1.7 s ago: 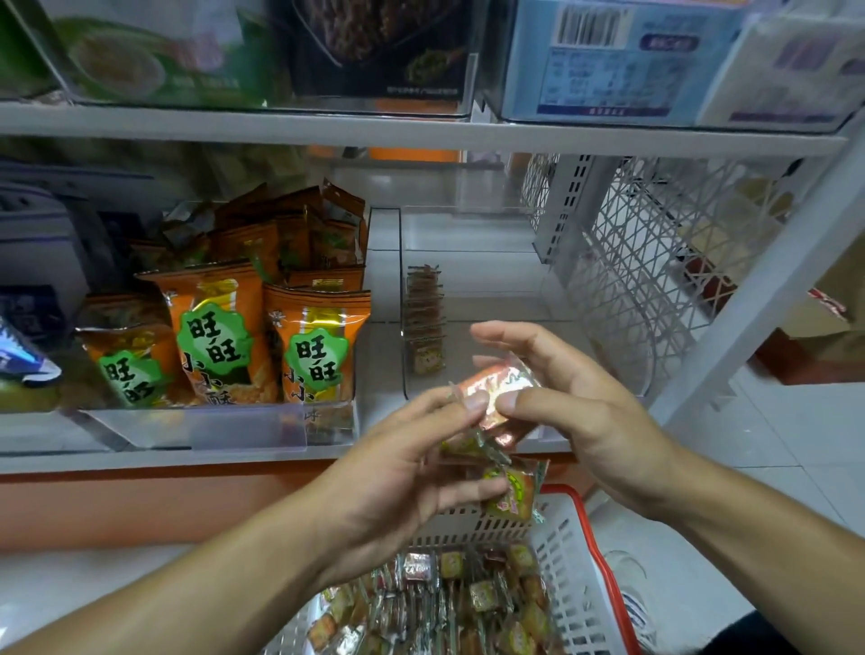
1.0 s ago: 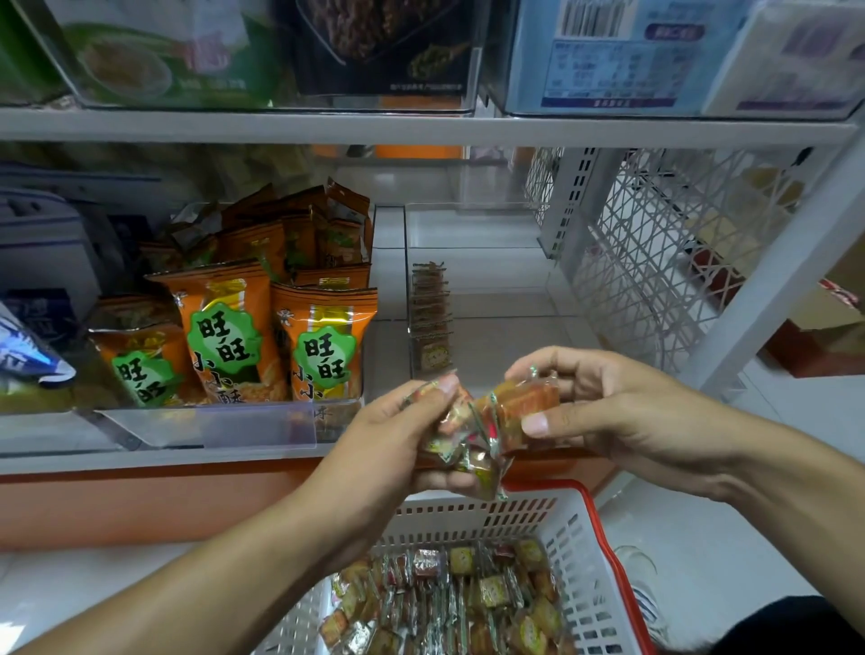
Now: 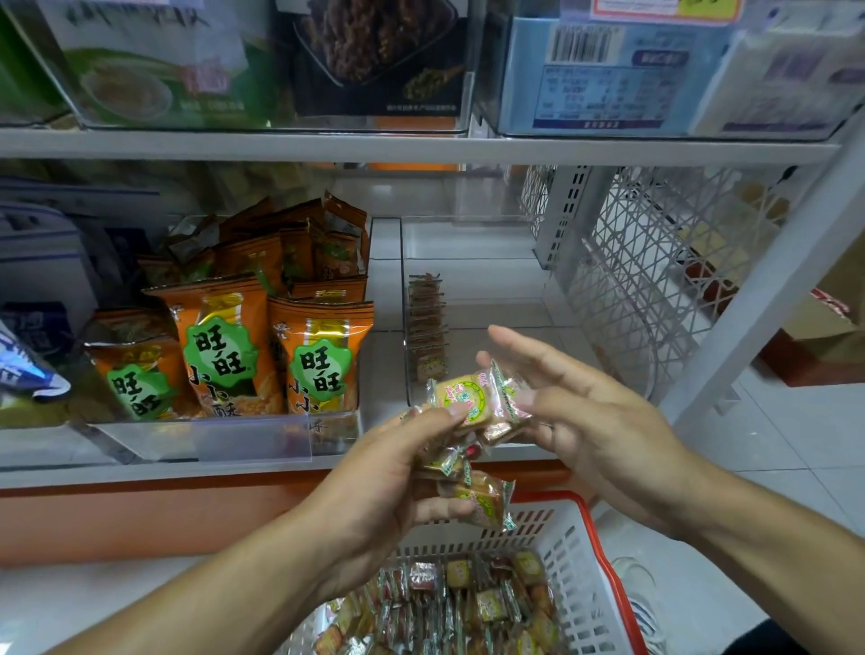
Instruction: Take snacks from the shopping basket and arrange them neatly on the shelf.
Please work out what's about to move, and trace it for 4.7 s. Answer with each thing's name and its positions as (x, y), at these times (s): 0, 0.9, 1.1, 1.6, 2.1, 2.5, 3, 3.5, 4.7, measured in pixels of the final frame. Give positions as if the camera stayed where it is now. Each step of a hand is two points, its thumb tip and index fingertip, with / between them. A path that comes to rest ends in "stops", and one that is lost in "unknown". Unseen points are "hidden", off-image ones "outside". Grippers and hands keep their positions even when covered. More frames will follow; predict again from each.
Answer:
stack of small wrapped snacks: (476, 402) (489, 387) (489, 387) (479, 415) (497, 418) (494, 439) (514, 429) (498, 418) (442, 375)
pair of small wrapped snacks: (470, 486) (461, 464) (458, 464) (463, 474) (461, 489) (461, 503) (433, 456) (433, 440) (436, 450)
left hand: (470, 407)/(488, 413) (447, 398)/(464, 401) (445, 398)/(458, 398) (474, 409)/(478, 399) (459, 407)/(491, 403) (447, 381)/(502, 413) (464, 412)/(460, 412) (488, 440)/(470, 399) (444, 404)/(399, 360)
right hand: (498, 411)/(481, 336) (527, 393)/(512, 355) (526, 393)/(508, 358) (489, 431)/(460, 421) (510, 421)/(474, 422) (498, 475)/(495, 421) (538, 470)/(513, 419) (507, 426)/(463, 394) (441, 396)/(440, 364)

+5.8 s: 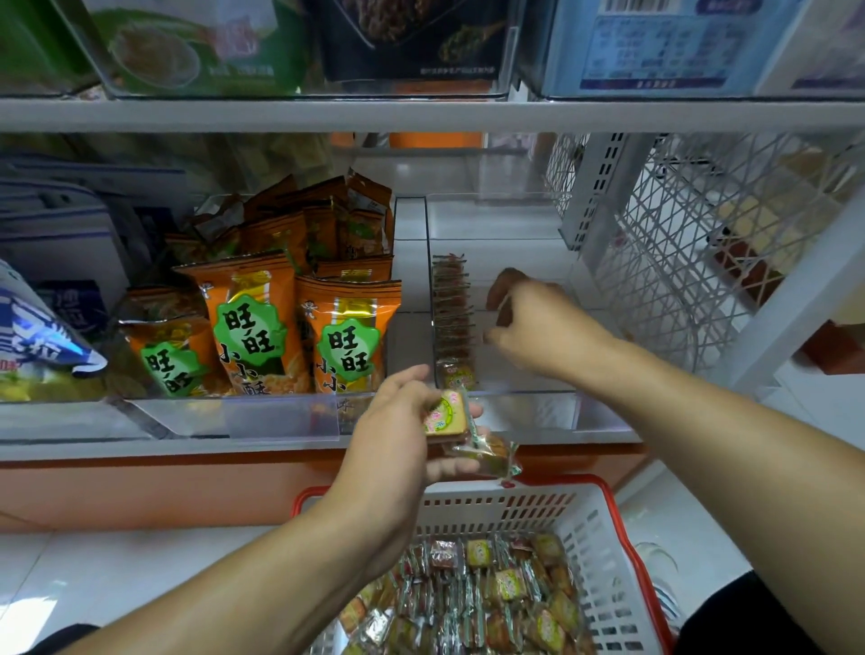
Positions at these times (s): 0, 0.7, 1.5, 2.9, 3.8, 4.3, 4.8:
pair of small wrapped snacks: (464, 432) (450, 386) (487, 392) (459, 373) (457, 381) (459, 397) (459, 397)
left hand: (429, 394)/(440, 362) (395, 364)/(403, 327) (468, 382)/(467, 353) (464, 401)/(432, 327) (465, 417)/(429, 350) outside/(428, 590) (441, 642)/(433, 587)
right hand: (476, 333)/(492, 308) (503, 427)/(485, 389) (505, 412)/(505, 360) (448, 380)/(456, 368) (475, 386)/(486, 374) (549, 610)/(528, 601) (511, 625)/(466, 569)

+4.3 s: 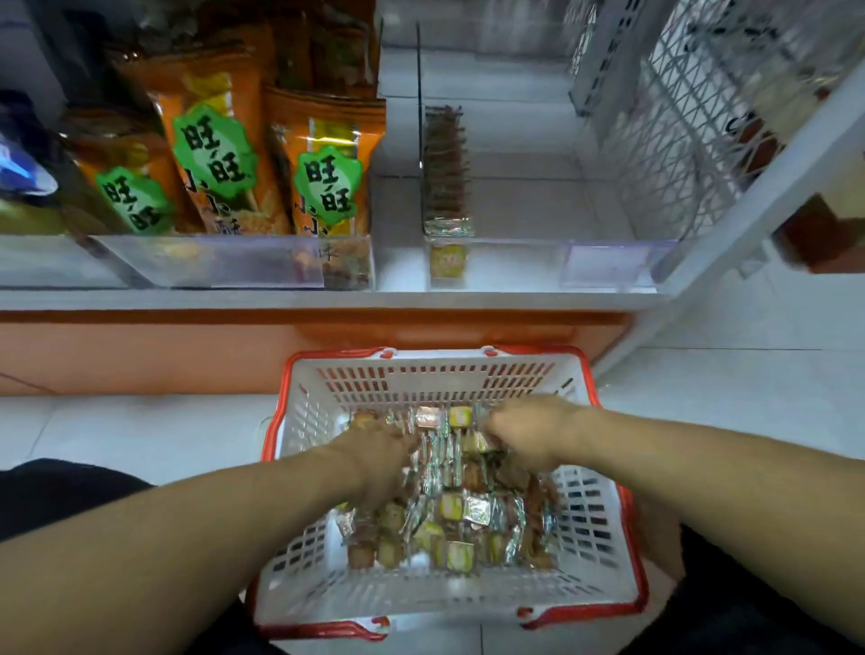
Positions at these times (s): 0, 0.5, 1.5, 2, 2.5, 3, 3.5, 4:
bunch of yellow-label wrapped snacks: hidden hidden hidden (479, 414) (479, 301) (494, 318) (501, 305) (501, 292)
handful of clear-wrapped square snacks: hidden hidden hidden (455, 441) (467, 363) (476, 386) (499, 390) (476, 352)
left hand: (399, 486)/(412, 438) (424, 481)/(418, 442) (424, 464)/(435, 446) (448, 439)/(467, 421) (464, 359)/(495, 338) (466, 390)/(494, 371) (487, 401)/(524, 380) (480, 346)/(498, 326)
right hand: (520, 450)/(502, 444) (485, 471)/(448, 429) (464, 462)/(444, 440) (441, 400)/(462, 405) (488, 312)/(478, 301) (518, 340)/(477, 277) (484, 301)/(447, 262) (478, 292)/(488, 255)

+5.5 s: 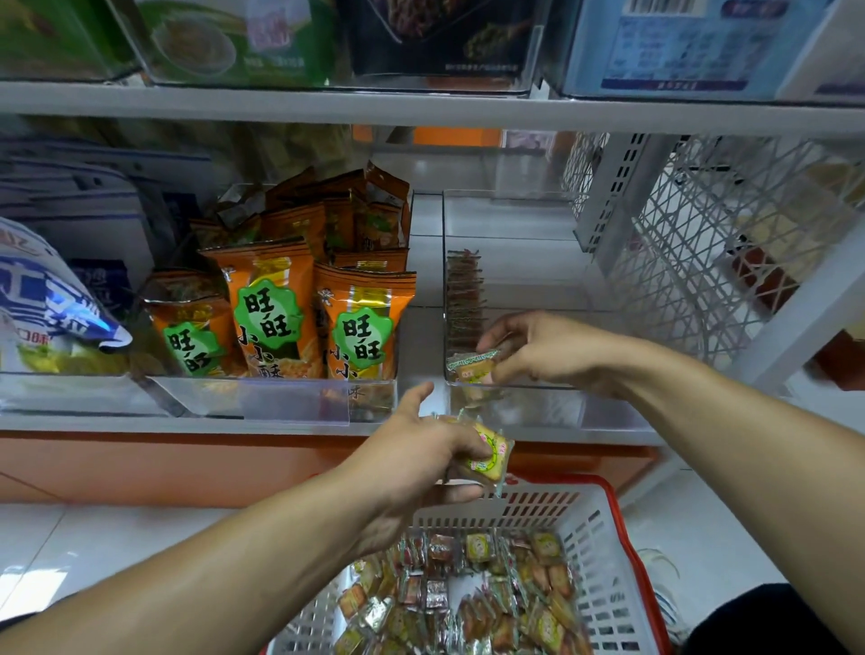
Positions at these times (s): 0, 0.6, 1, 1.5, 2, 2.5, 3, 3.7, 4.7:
bunch of yellow-label wrapped snacks: (473, 367) (468, 374) (469, 369) (467, 388) stops
handful of clear-wrapped square snacks: (484, 452) (492, 445) (488, 445) (488, 450) (488, 385) (476, 380) (480, 382) (473, 412) (466, 435)
left hand: (487, 445)/(437, 371) (494, 438)/(452, 357) (494, 443)/(452, 359) (499, 459)/(474, 396) (471, 393)/(463, 334) (470, 391)/(457, 318) (449, 365)/(449, 314) (445, 369)/(476, 373) (434, 325)/(511, 382)
right hand: (489, 386)/(479, 356) (471, 385)/(472, 373) (484, 410)/(493, 369) (472, 373)/(482, 359) (552, 417)/(533, 354) (519, 418)/(489, 374) (521, 420)/(494, 358) (476, 463)/(471, 361) (474, 471)/(432, 355)

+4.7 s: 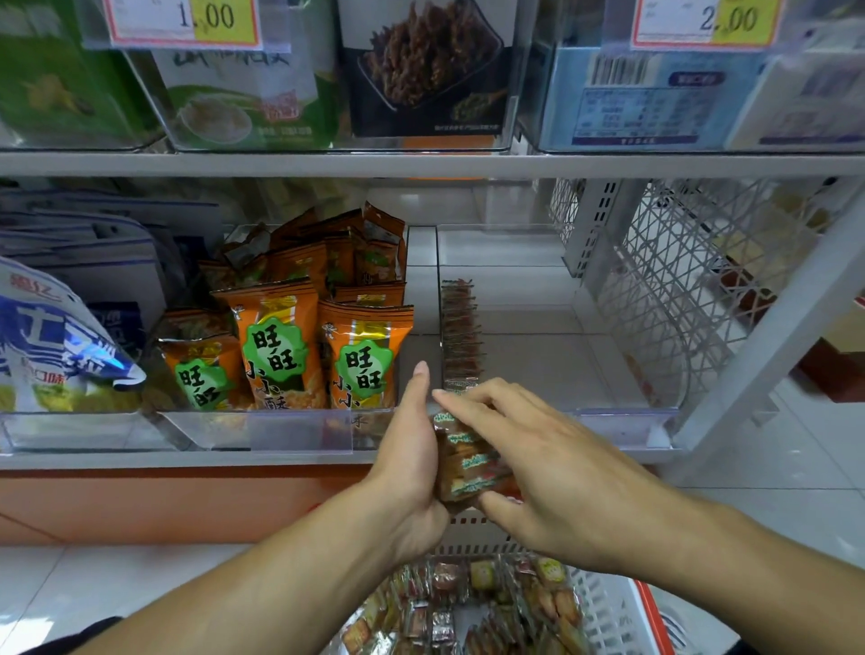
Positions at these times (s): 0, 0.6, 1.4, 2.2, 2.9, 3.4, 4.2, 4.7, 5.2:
handful of clear-wrapped square snacks: (466, 459) (514, 334) (487, 303) stops
bunch of orange wrapped snacks: hidden hidden hidden hidden hidden (469, 641) (590, 503) (593, 347) (546, 357)
bunch of small wrapped square snacks: hidden hidden hidden hidden hidden (445, 647) (456, 480) (493, 481) (479, 465)
left hand: (431, 354)/(507, 406) (515, 402)/(493, 336) (488, 395)/(464, 323) (449, 574)/(461, 533) outside/(464, 633) outside/(448, 648) (483, 398)/(491, 461) (520, 434)/(535, 434) (522, 395)/(520, 409)
right hand: (474, 493)/(431, 383) (510, 362)/(513, 318) (484, 316)/(484, 307) (491, 526)/(474, 523) outside/(473, 623) outside/(465, 638) (547, 515)/(506, 463) (541, 411)/(553, 317) (537, 429)/(505, 363)

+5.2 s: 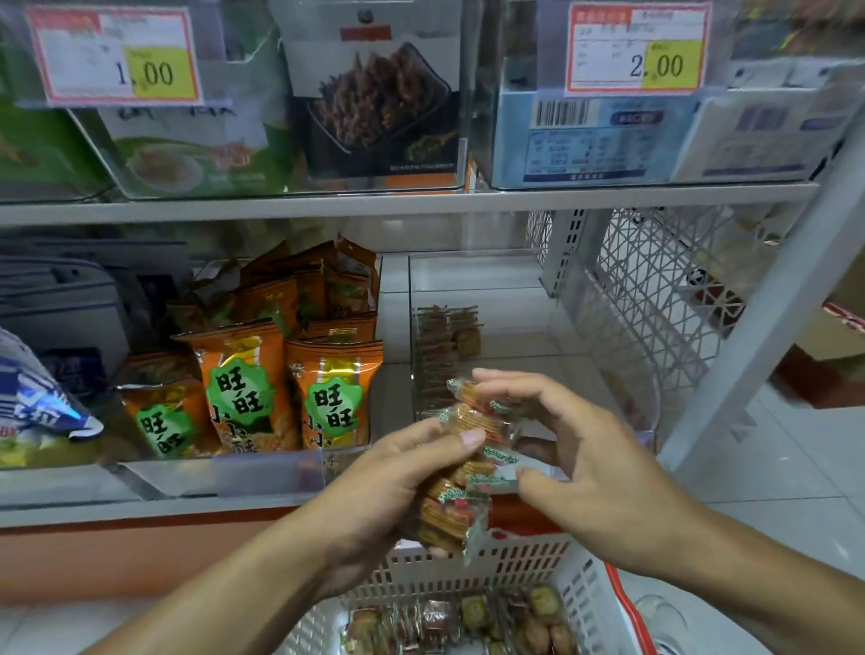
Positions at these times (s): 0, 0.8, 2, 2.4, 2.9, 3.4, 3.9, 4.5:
bunch of orange wrapped snacks: (487, 412) (508, 416) (478, 351) (464, 348) (459, 367) stops
bunch of small wrapped square snacks: (450, 506) (444, 480) (480, 483) (479, 476) (446, 433) (457, 426) (457, 447) (473, 457)
left hand: (490, 432)/(492, 444) (481, 448)/(480, 404) (505, 440)/(404, 357) (508, 438)/(405, 355) (500, 423)/(417, 331) (516, 486)/(455, 351) (537, 509)/(461, 352) (495, 491)/(432, 357)
right hand: (508, 466)/(470, 400) (525, 417)/(498, 395) (475, 371)/(480, 355) (469, 365)/(477, 325) (458, 332)/(459, 333) (486, 400)/(468, 389) (467, 444)/(447, 451) (489, 482)/(472, 457)

